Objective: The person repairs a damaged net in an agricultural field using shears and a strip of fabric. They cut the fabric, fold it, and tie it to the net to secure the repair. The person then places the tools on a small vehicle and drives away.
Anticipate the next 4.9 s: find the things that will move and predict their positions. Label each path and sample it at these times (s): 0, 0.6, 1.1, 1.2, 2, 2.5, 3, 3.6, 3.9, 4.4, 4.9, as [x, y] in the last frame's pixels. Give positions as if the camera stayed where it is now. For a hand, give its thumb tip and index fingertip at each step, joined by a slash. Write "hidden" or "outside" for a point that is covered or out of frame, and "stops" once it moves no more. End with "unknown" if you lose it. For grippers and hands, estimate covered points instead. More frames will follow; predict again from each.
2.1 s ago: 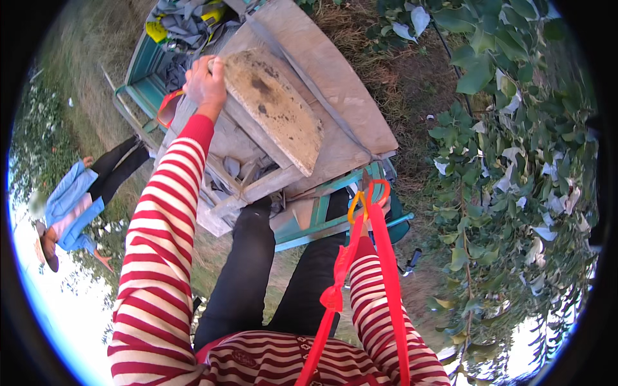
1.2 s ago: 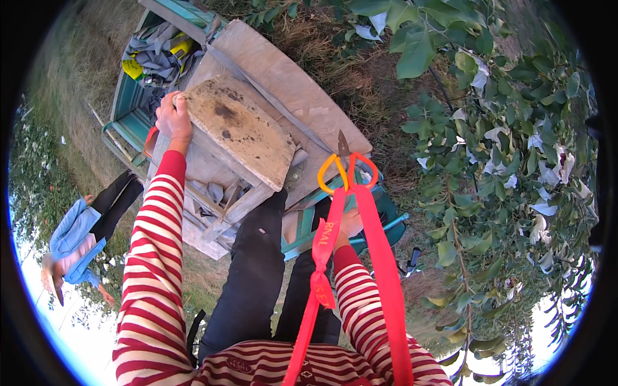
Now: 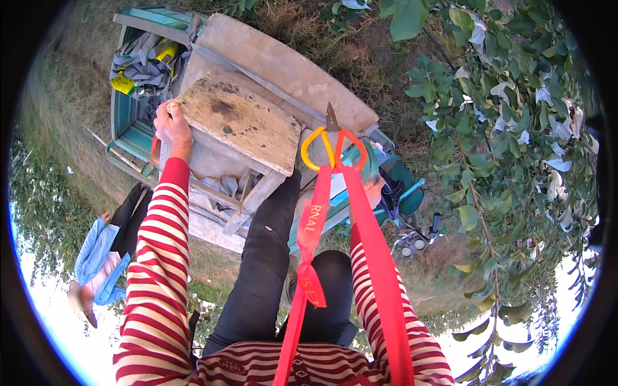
long grey fabric strip: [270, 88] [270, 88] [270, 88] [270, 88] [436, 207] [399, 196] [373, 229] [268, 77] [113, 20] outside [67, 28]
left hand: [174, 104]/[172, 101] [174, 102]/[156, 99] [173, 99]/[161, 96] [176, 99]/[163, 96] [223, 206]/[219, 193] [217, 258]/[209, 240] [342, 369]/[377, 361] [215, 375]/[231, 349] unknown
right hand: [374, 178]/[378, 176] [370, 177]/[377, 174] [366, 176]/[374, 173] [364, 176]/[371, 173] [446, 260]/[444, 241] [477, 267]/[463, 242] [418, 367]/[388, 359] [393, 322]/[394, 306] [381, 309]/[381, 302] [378, 310]/[378, 303] [396, 325]/[399, 317]

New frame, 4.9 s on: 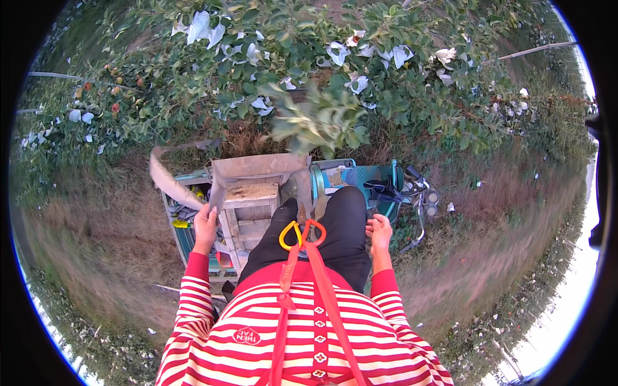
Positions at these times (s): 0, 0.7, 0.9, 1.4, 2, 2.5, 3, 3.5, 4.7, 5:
long grey fabric strip: [162, 176] [213, 167] [229, 171] [222, 215] [212, 168] [171, 198] [78, 86] hidden hidden hidden
left hand: [215, 207]/[218, 208] [246, 197]/[242, 200] [250, 195]/[246, 197] [220, 273]/[225, 275] [288, 202]/[288, 212] [286, 216]/[292, 204] unknown
right hand: [374, 220]/[373, 216] [377, 219]/[376, 216] [386, 217]/[385, 213] [402, 212]/[399, 208] [355, 171]/[341, 170] [355, 95]/[339, 90] unknown

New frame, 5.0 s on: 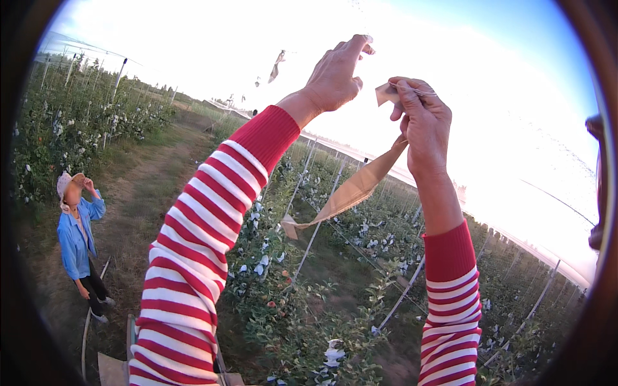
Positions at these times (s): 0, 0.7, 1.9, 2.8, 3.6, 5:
long grey fabric strip: [355, 188] [332, 155] [275, 147] [285, 162] [295, 147] [316, 173]
thin white mesh netting: [372, 43] [365, 42] [348, 65] [335, 68] [328, 75] [306, 135]
left hand: [361, 72]/[368, 44] [356, 44]/[364, 37] [339, 66]/[341, 50] [324, 70]/[337, 55] [321, 87]/[324, 75] [313, 131]/[311, 134]
right hand: [403, 83]/[392, 80] [369, 86]/[367, 76] [348, 73]/[345, 70] [336, 84]/[331, 78] [343, 78]/[334, 87] [343, 133]/[332, 135]

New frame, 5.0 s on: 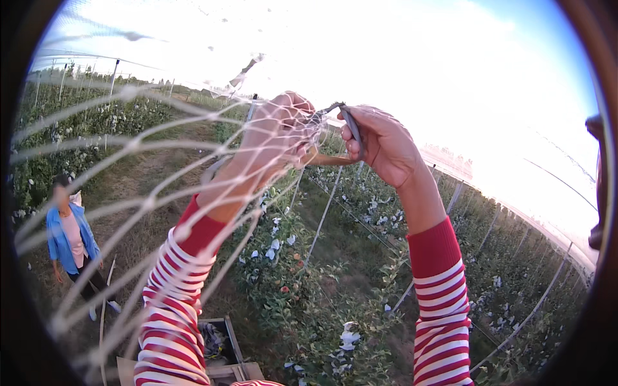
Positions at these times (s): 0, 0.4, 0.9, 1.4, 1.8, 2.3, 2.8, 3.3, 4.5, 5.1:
long grey fabric strip: [326, 160] [253, 167] [322, 190] [246, 98] [302, 54] [262, 141] [339, 122] [231, 127] [240, 114] [219, 174]
thin white mesh netting: [313, 118] [342, 124] [350, 90] [365, 78] [360, 68] [336, 100] [340, 107] [360, 86] [366, 75] [354, 87]
left hand: [321, 113]/[319, 116] [346, 140]/[343, 139] [360, 101]/[366, 109] [367, 99]/[372, 98] [367, 92]/[363, 93] [325, 106]/[321, 105] [331, 120]/[329, 120] [349, 102]/[345, 119] [331, 105]/[326, 123] [325, 127]/[325, 142]
right hand: [355, 113]/[342, 116] [354, 160]/[343, 151] [364, 151]/[354, 150] [386, 120]/[384, 120] [379, 80]/[372, 82] [348, 107]/[342, 105] [336, 135]/[338, 132] [362, 110]/[368, 109] [284, 383]/[287, 383] outside

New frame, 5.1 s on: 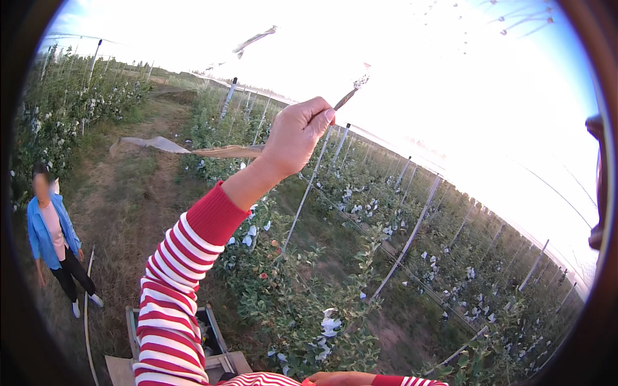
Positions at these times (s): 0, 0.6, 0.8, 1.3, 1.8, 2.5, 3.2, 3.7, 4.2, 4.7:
long grey fabric strip: [227, 152] [227, 114] [254, 136] [240, 131] [322, 150] [333, 175] [436, 113] [410, 147] [461, 92] [449, 106]
shears with yellow and orange handles: hidden [368, 181] [352, 166] [342, 149] hidden hidden hidden hidden hidden hidden
thin white mesh netting: [362, 79] [356, 74] [359, 78] outside outside outside [501, 54] [513, 40] [516, 34] [508, 40]
left hand: [332, 112]/[330, 126] [323, 118]/[320, 134] [325, 120]/[321, 138] [319, 125]/[320, 141] [401, 145]/[404, 151] [484, 146]/[489, 147] [508, 61]/[502, 59] [520, 40]/[515, 42] [522, 29]/[514, 36] [508, 40]/[505, 44]
right hand: outside [357, 192]/[356, 176] [339, 176]/[341, 162] [326, 159]/[332, 153] [379, 180]/[374, 157] [476, 157]/[474, 149] [511, 130]/[509, 136] [521, 71]/[519, 76] [526, 54]/[523, 57] [519, 88]/[514, 76]

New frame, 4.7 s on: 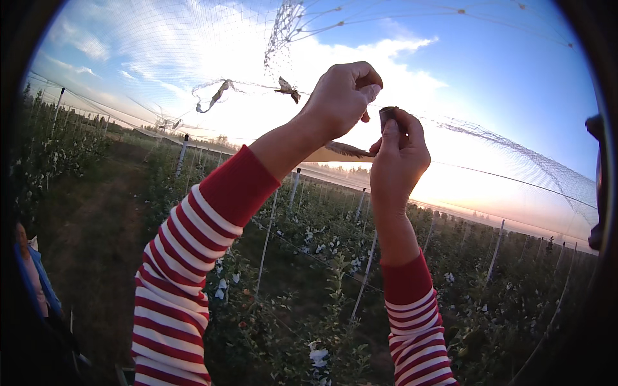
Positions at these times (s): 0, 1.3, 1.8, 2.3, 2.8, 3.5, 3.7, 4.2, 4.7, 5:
long grey fabric strip: [338, 152] [327, 123] [254, 131] [292, 168] [305, 141] [280, 181] [283, 189] [340, 180] [306, 224] [278, 245]
thin white mesh netting: [379, 89] [297, 33] [360, 67] [398, 90] [405, 96] [407, 119] [413, 119] [387, 117] [392, 139] [402, 152]
left hand: [379, 88]/[380, 91] [339, 63]/[317, 43] [356, 80]/[350, 74] [390, 108]/[402, 92] [399, 106]/[405, 92] [408, 143]/[400, 136] [401, 138]/[400, 136] [379, 141]/[375, 143] [396, 172]/[396, 168] [405, 162]/[400, 160]
right hand: [391, 121]/[389, 113] [392, 91]/[383, 90] [392, 73]/[391, 74] [406, 99]/[406, 96] [422, 113]/[416, 110] [419, 128]/[409, 126] [420, 130]/[413, 125] [399, 134]/[388, 127] [405, 162]/[397, 161] [404, 169]/[401, 175]

